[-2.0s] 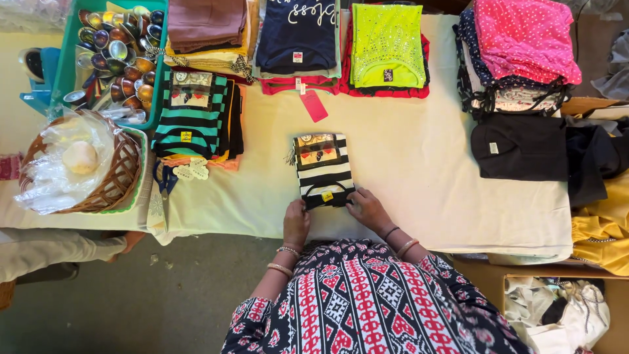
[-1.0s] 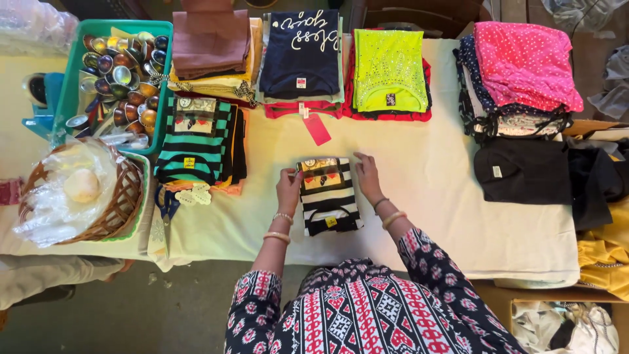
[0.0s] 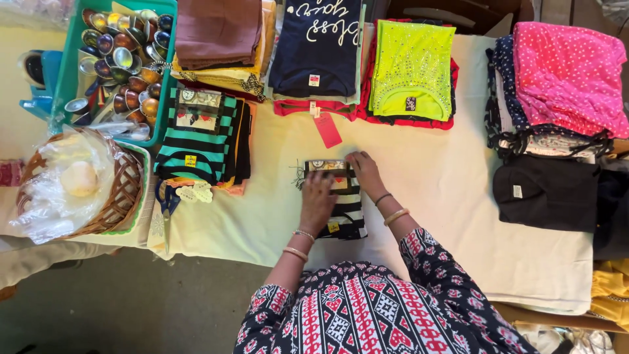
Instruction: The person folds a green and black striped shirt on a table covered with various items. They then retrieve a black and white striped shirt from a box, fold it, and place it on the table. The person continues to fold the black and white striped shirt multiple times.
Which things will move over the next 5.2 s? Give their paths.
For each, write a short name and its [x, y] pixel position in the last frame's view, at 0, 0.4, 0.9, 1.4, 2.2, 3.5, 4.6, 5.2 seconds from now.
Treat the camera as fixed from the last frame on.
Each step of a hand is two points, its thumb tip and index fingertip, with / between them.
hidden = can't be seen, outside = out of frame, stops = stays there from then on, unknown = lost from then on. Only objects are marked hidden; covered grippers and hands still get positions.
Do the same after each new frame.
black and white striped shirt: [336, 199] [336, 197] [333, 196] [330, 193] [340, 207] [349, 237] [343, 200] [350, 196]
left hand: [332, 191]/[328, 174] [333, 202]/[332, 190] [332, 211]/[329, 197] [312, 232]/[300, 219] [332, 194]/[328, 182] [251, 210]/[265, 197] [275, 209]/[255, 197] [284, 251]/[275, 237]
right hand: [350, 157]/[348, 157] [343, 162]/[344, 160] [351, 165]/[349, 153] [356, 209]/[356, 191] [344, 185]/[348, 177] [430, 235]/[419, 225] [411, 212]/[425, 193] [421, 240]/[424, 238]

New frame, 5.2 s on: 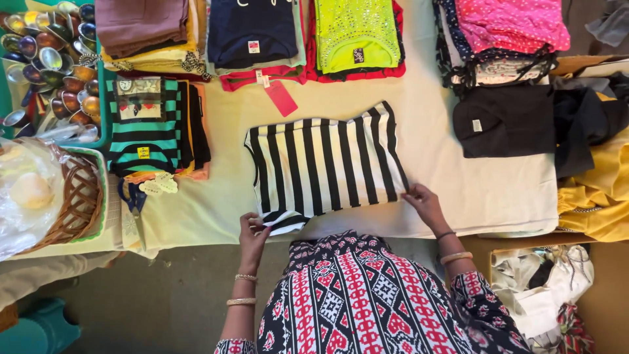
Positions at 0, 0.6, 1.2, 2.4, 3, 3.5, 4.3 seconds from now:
black and white striped shirt: [326, 165] [328, 151] [331, 102] [336, 142] [339, 145] stops
left hand: [270, 229]/[258, 218] [255, 198]/[254, 195] [230, 69]/[225, 60] [272, 170]/[270, 163] [273, 187]/[264, 175] [264, 191]/[262, 181] [271, 187]/[268, 184]
right hand: [404, 196]/[406, 194] [413, 176]/[410, 169] [436, 67]/[440, 61] [412, 165]/[413, 162] [406, 180]/[405, 169] [409, 182]/[405, 174] [410, 170]/[412, 167]

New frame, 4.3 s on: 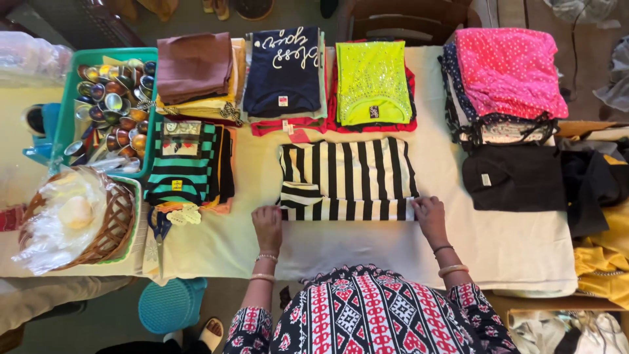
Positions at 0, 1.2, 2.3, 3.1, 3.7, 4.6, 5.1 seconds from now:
black and white striped shirt: [347, 180] [347, 195] [342, 191] [346, 191] stops
left hand: [281, 211]/[278, 208] [273, 187]/[280, 186] [281, 204]/[276, 211] [277, 163]/[276, 159] [286, 173]/[282, 161] [304, 191]/[301, 188] [306, 193]/[304, 187]
right hand: [413, 204]/[414, 201] [407, 189]/[404, 182] [394, 176]/[400, 162] [406, 164]/[402, 156] [394, 163]/[397, 152] [407, 167]/[416, 157] [407, 176]/[419, 160]

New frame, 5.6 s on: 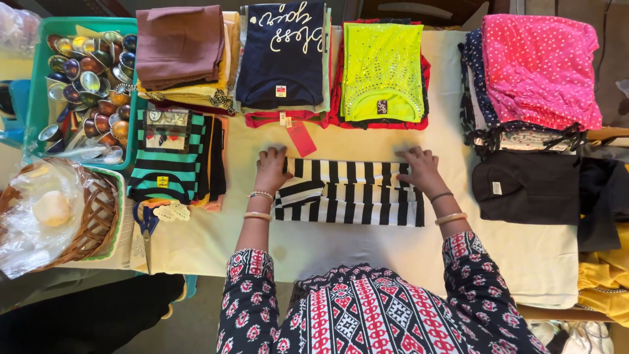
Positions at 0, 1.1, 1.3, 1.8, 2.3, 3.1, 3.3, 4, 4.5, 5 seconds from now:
black and white striped shirt: [349, 192] [362, 194] [367, 195] [368, 193] [364, 192] [360, 188] [351, 188] stops
left hand: [290, 177]/[286, 150] [331, 223]/[334, 215] [346, 240]/[352, 229] [331, 247]/[335, 239] [307, 219]/[305, 213] [295, 206]/[294, 193] [269, 219]/[254, 212] [273, 170]/[260, 172] [279, 205]/[267, 215] [284, 191]/[280, 186]
right hand: [399, 177]/[398, 152] [344, 162]/[339, 158] [368, 160]/[360, 161] [359, 161]/[358, 158] [318, 165]/[314, 154] [396, 202]/[394, 195] [402, 211]/[404, 198] [400, 217]/[402, 200] [404, 212]/[409, 205] [406, 208]/[410, 203]

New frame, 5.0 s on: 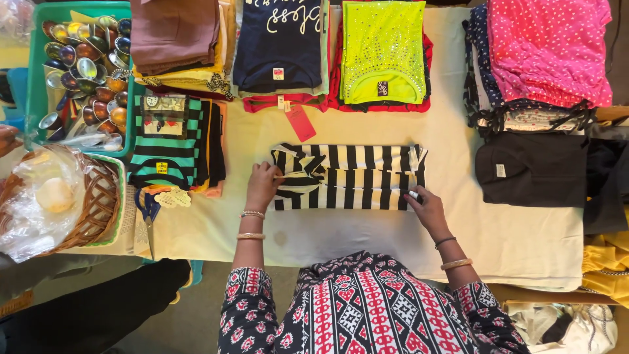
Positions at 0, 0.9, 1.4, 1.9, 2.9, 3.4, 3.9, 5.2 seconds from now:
left hand: [283, 180]/[278, 174] [284, 187]/[282, 182] [309, 204]/[300, 185] [292, 172]/[289, 172] [302, 188]/[299, 176] [286, 180]/[300, 157] [298, 193]/[292, 189] [301, 170]/[291, 154]
right hand: [405, 196]/[410, 191] [407, 193]/[414, 181] [412, 187]/[412, 181] [356, 193]/[359, 192] [288, 194]/[282, 178] [392, 174]/[393, 167] [425, 158]/[414, 139] [418, 156]/[419, 150]

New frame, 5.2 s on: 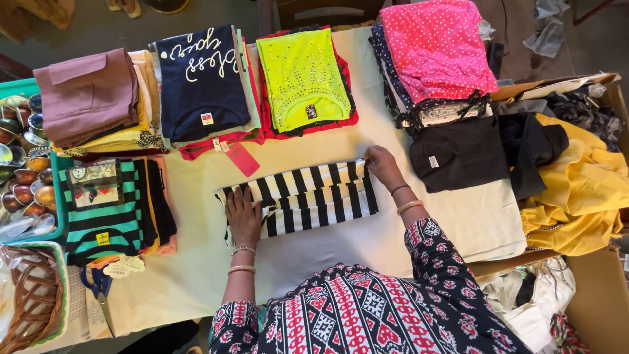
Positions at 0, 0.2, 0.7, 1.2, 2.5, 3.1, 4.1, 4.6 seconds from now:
black and white striped shirt: [300, 200] [299, 199] [299, 200] [307, 198] [304, 200] [282, 204] [271, 209] [266, 206]
left hand: [259, 202]/[246, 188] [260, 203]/[246, 189] [261, 204]/[246, 189] [260, 223]/[250, 214] [268, 209]/[247, 189] [243, 204]/[260, 194] [248, 215]/[243, 194] [270, 221]/[261, 204]
right hand: [368, 165]/[366, 159] [376, 156]/[372, 155] [359, 165]/[365, 161] [368, 181]/[366, 169] [363, 177]/[378, 172] [284, 194]/[285, 188] [299, 211]/[292, 189] [300, 211]/[302, 198]

